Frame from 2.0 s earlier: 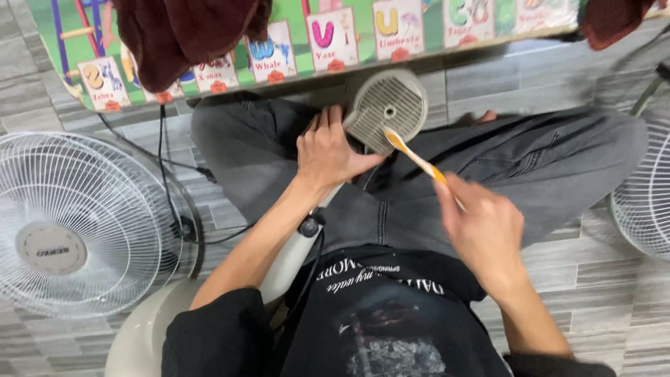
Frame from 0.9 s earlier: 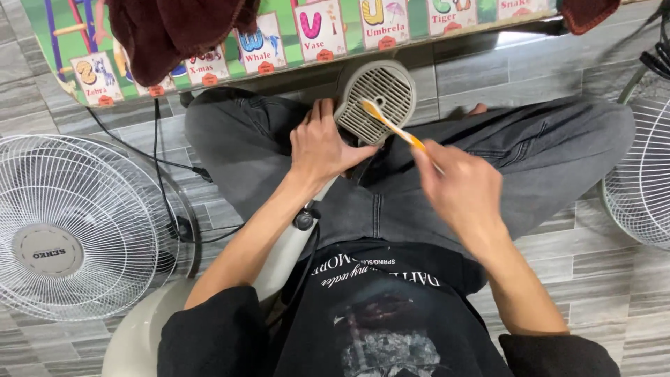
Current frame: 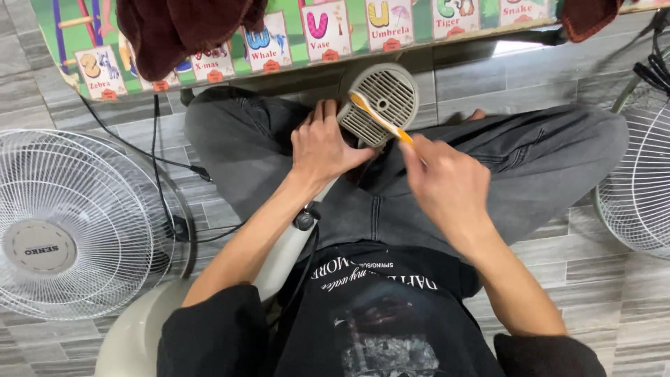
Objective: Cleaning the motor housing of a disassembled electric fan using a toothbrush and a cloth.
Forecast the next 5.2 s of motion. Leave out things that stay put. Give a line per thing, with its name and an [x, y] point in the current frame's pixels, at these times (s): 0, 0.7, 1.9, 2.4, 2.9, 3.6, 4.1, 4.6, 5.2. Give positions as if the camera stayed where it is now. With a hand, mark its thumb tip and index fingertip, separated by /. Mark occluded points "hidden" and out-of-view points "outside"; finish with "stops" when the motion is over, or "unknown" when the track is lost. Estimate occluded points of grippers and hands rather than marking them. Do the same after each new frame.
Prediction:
orange and white toothbrush: [389, 126] [418, 145] [414, 134] [437, 151] [420, 129] [442, 146] [442, 147] [437, 146] [410, 122]
right hand: [407, 150]/[415, 150] [428, 165]/[434, 160] [429, 153]/[435, 148] [443, 167]/[449, 162] [435, 149]/[438, 145] [455, 163]/[453, 162] [456, 164]/[456, 164] [445, 164]/[450, 159] [430, 146]/[432, 142]

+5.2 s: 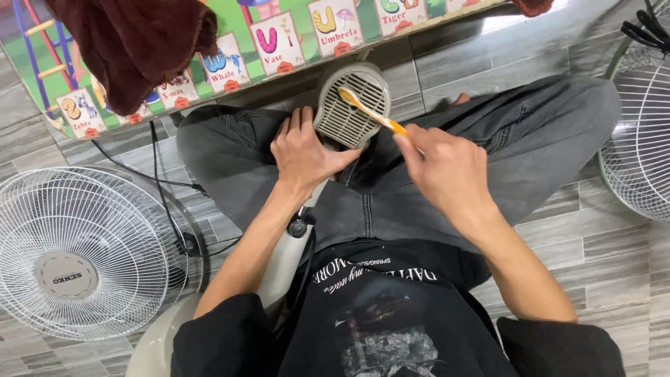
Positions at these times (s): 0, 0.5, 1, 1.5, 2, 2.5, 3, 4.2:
orange and white toothbrush: [383, 119] [408, 141] [371, 104] [390, 118] [386, 126] [370, 118] [365, 116] [426, 148]
beige fan motor housing with stand: [351, 108] [352, 114] [351, 116] [354, 116] [354, 121] [352, 117] [350, 116] [358, 104]
left hand: [358, 147]/[314, 115] [361, 149]/[315, 116] [365, 147]/[313, 117] [359, 142]/[316, 109] [359, 146]/[314, 112] [359, 143]/[313, 110] [359, 142]/[315, 108] [367, 153]/[307, 87]
right hand: [405, 141]/[408, 137] [424, 160]/[429, 154] [397, 122]/[401, 119] [421, 130]/[423, 128] [420, 134]/[422, 131] [403, 128]/[408, 128] [398, 129]/[403, 129] [444, 154]/[434, 185]

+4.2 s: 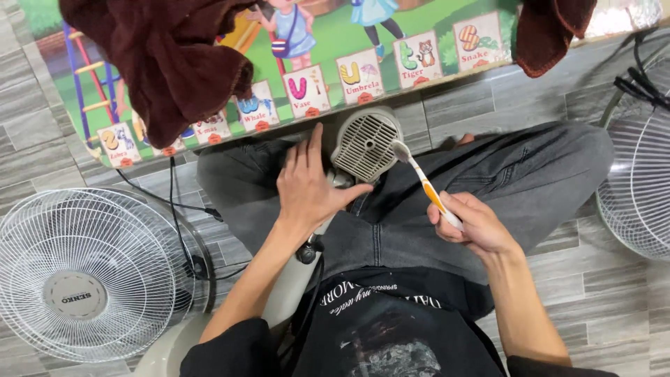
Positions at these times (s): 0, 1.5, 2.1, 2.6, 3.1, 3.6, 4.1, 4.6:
orange and white toothbrush: [427, 185] [262, 132] [270, 105] [257, 124] [242, 126] [243, 136] [352, 148] [429, 177]
dark maroon cloth: [167, 58] [200, 40] [162, 51] [194, 57] [208, 43] [201, 51] [180, 83] [161, 95]
left hand: [372, 188]/[319, 128] [229, 102]/[213, 88] [125, 122]/[122, 90] [220, 111]/[213, 97] [258, 107]/[217, 93] [237, 128]/[209, 107] [160, 85]/[138, 80] [126, 108]/[78, 101]
right hand: [444, 192]/[434, 221] [274, 134]/[272, 160] [290, 118]/[281, 145] [277, 140]/[275, 163] [263, 129]/[261, 161] [259, 134]/[262, 166] [368, 175]/[362, 179] [447, 187]/[446, 179]

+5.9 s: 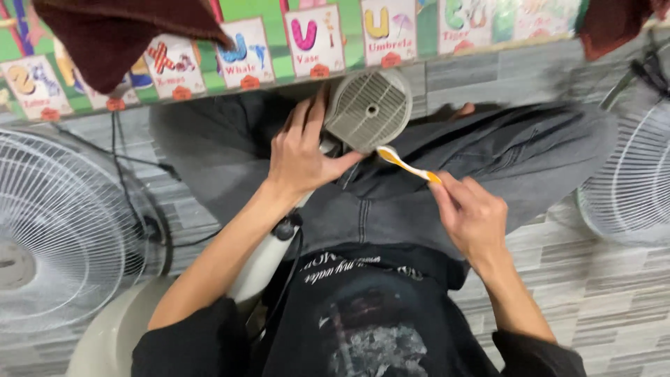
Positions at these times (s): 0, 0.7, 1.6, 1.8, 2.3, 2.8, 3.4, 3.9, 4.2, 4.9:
orange and white toothbrush: [419, 173] [393, 176] [422, 179] [411, 166] [415, 175] [375, 169] [382, 181] [360, 161] [360, 160] [366, 167]
beige fan motor housing with stand: [368, 111] [371, 113] [375, 115] [371, 115] [373, 118] [377, 117] stops
left hand: [367, 147]/[327, 91] [370, 143]/[333, 93] [365, 146]/[335, 96] [365, 145]/[332, 95] [364, 145]/[332, 97] [373, 148]/[332, 101] [362, 151]/[329, 100] stops
right hand: [432, 183]/[435, 176] [400, 189]/[406, 182] [437, 199]/[441, 194] [429, 185]/[431, 180] [428, 187]/[432, 181] [390, 182]/[395, 178] [399, 189]/[400, 185] [385, 178]/[386, 170] [386, 176]/[387, 170] [394, 184]/[393, 176]

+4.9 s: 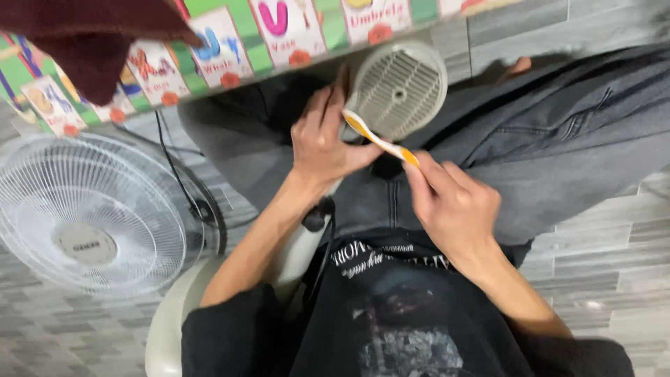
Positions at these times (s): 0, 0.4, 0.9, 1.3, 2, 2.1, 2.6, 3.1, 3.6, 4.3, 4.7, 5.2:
orange and white toothbrush: [392, 148] [462, 198] [437, 175] [429, 170] [431, 167] [403, 147] [404, 145] [409, 140] [438, 142] [436, 118] [438, 123] [446, 99]
beige fan motor housing with stand: [397, 94] [395, 102] [395, 108] [395, 105] [392, 106] [392, 103] [391, 103] [391, 102] [401, 94] [401, 78] [407, 65] [400, 70]
left hand: [386, 129]/[342, 78] [399, 134]/[342, 81] [394, 133]/[344, 84] [391, 128]/[344, 87] [390, 131]/[342, 84] [395, 127]/[343, 83] [396, 128]/[345, 81] [384, 133]/[344, 87] [388, 125]/[345, 67] [390, 114]/[344, 50] [394, 113]/[349, 45] [391, 109]/[341, 44]
right hand: [425, 166]/[423, 157] [479, 208]/[483, 196] [448, 185]/[452, 180] [444, 182]/[449, 177] [448, 179]/[451, 172] [421, 163]/[425, 156] [427, 158]/[427, 152] [439, 152]/[440, 143] [457, 156]/[461, 148] [457, 140]/[462, 130] [458, 149]/[463, 135] [465, 125]/[472, 113]

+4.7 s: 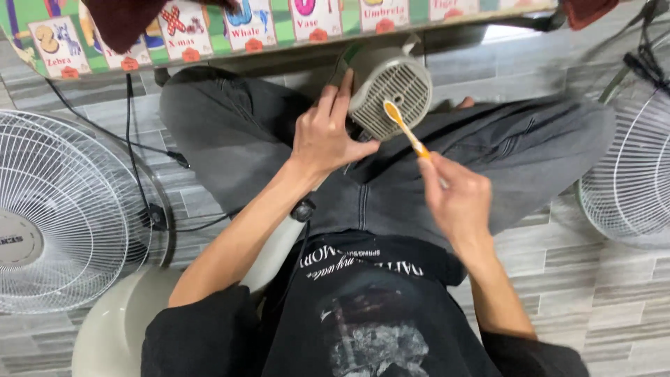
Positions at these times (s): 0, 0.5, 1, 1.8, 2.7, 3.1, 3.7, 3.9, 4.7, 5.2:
orange and white toothbrush: [415, 142] [422, 122] [443, 152] [440, 142] [438, 101] [434, 92] [443, 105] [441, 102] [419, 89] [427, 129]
beige fan motor housing with stand: [389, 97] [383, 102] [386, 100] [384, 95] [381, 93] [377, 91] [381, 102] [381, 99] [380, 98] [385, 96]
left hand: [375, 138]/[346, 75] [372, 134]/[339, 74] [381, 134]/[345, 75] [386, 135]/[344, 75] stops
right hand: [431, 163]/[434, 153] [437, 142]/[441, 136] [448, 168]/[450, 162] [457, 163]/[461, 157] [455, 125]/[451, 123] [453, 120]/[446, 115] [457, 123]/[451, 119] [456, 124]/[449, 118] [437, 117]/[427, 113] [437, 149]/[436, 144]

